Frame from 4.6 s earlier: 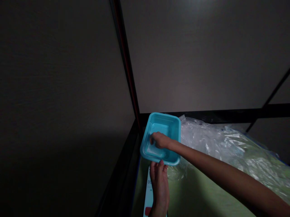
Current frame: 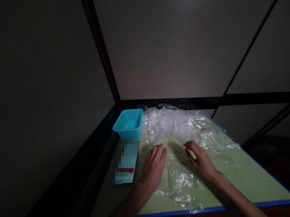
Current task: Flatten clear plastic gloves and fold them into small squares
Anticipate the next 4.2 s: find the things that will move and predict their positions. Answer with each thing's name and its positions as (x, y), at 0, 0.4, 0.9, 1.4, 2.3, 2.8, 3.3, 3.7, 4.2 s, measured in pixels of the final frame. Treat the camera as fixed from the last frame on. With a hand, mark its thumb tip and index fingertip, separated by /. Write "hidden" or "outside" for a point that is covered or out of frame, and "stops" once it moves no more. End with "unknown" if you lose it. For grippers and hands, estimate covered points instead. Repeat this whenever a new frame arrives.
left hand: (158, 160)/(166, 152) (179, 183)/(177, 164) (173, 168)/(171, 152) (158, 170)/(155, 155) (162, 181)/(165, 163) (161, 181)/(166, 166) stops
right hand: (188, 153)/(182, 149) (171, 157)/(163, 151) (172, 159)/(166, 147) (173, 160)/(168, 146) (168, 145)/(171, 144) (169, 148)/(170, 138) (169, 151)/(168, 139) (172, 145)/(171, 136) (172, 157)/(166, 148)

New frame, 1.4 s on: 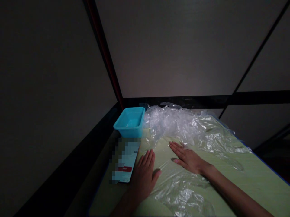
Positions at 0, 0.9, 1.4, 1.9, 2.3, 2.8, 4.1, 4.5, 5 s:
clear plastic glove: (174, 184) (176, 177) (177, 177) (178, 177) (178, 176) (176, 180) (176, 184) (175, 180) (178, 178)
left hand: (158, 171)/(156, 154) (161, 182)/(165, 164) (161, 182)/(166, 167) (160, 181)/(165, 167) (159, 182)/(165, 167) (160, 182)/(165, 167) (167, 169)/(160, 152) (167, 165)/(160, 149) (167, 164)/(160, 149)
right hand: (174, 161)/(169, 146) (169, 145)/(173, 144) (170, 148)/(172, 138) (170, 152)/(169, 139) (174, 145)/(173, 136) (172, 158)/(167, 148) (179, 161)/(175, 143) (165, 181)/(168, 156) (196, 160)/(194, 155)

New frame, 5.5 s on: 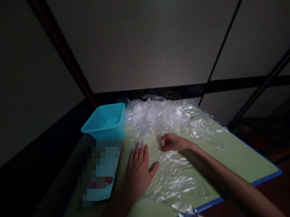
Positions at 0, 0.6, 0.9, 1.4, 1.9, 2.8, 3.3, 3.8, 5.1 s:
clear plastic glove: (169, 175) (169, 175) (169, 174) (169, 174) (169, 173) (169, 174) (168, 174) (167, 173) (175, 174)
left hand: (156, 162)/(147, 146) (156, 162)/(148, 146) (156, 162)/(148, 146) (157, 162)/(148, 147) (157, 163)/(147, 147) (157, 162)/(147, 145) (156, 163)/(146, 144) (155, 162)/(145, 143) (176, 154)/(166, 140)
right hand: (163, 152)/(165, 149) (170, 151)/(167, 151) (172, 150)/(172, 149) (179, 148)/(178, 143) (189, 143)/(187, 142) (192, 166)/(183, 146) (193, 164)/(183, 146) unknown

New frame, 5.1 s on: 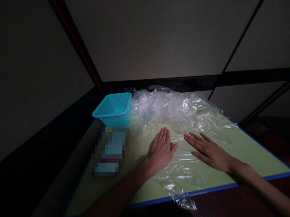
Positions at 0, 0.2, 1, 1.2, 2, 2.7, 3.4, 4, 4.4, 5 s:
clear plastic glove: (174, 162) (172, 161) (170, 160) (170, 159) (171, 156) (169, 158) (169, 158) (172, 159) (167, 158) (171, 158)
left hand: (177, 144)/(169, 131) (170, 145)/(162, 132) (160, 148)/(154, 133) (162, 147)/(155, 132) (163, 145)/(154, 131) (163, 145)/(154, 131) (162, 146)/(156, 132) (179, 156)/(175, 138) (198, 171)/(194, 150) (163, 164)/(162, 143)

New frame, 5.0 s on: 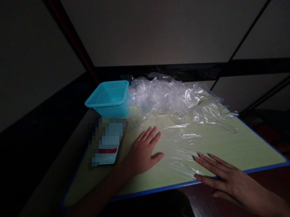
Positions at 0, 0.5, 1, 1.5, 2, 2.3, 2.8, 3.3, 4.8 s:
left hand: (162, 155)/(161, 135) (156, 156)/(157, 135) (158, 159)/(158, 135) (159, 159)/(158, 135) (158, 159)/(158, 135) (157, 159)/(158, 135) (156, 160)/(157, 136) (156, 161)/(157, 135) (149, 119)/(150, 112)
right hand: (211, 189)/(197, 177) (211, 191)/(197, 177) (213, 196)/(197, 177) (227, 188)/(210, 166) (168, 135)/(160, 120) (168, 132)/(162, 118) stops

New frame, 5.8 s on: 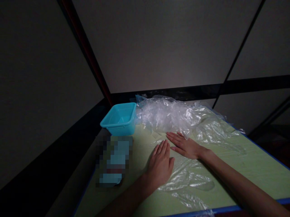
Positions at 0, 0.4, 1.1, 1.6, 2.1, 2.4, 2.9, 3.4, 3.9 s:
clear plastic glove: (178, 172) (175, 173) (174, 173) (172, 170) (173, 171) (174, 171) (173, 172) (175, 173) (172, 173)
left hand: (174, 160)/(170, 146) (159, 163)/(155, 147) (158, 164)/(153, 147) (158, 163)/(153, 147) (158, 163)/(150, 146) (161, 164)/(151, 144) (200, 177)/(192, 156) (170, 166)/(169, 150) (159, 166)/(156, 147)
right hand: (172, 150)/(166, 137) (172, 149)/(167, 136) (176, 153)/(171, 138) (182, 200)/(177, 162) (198, 200)/(198, 163) unknown

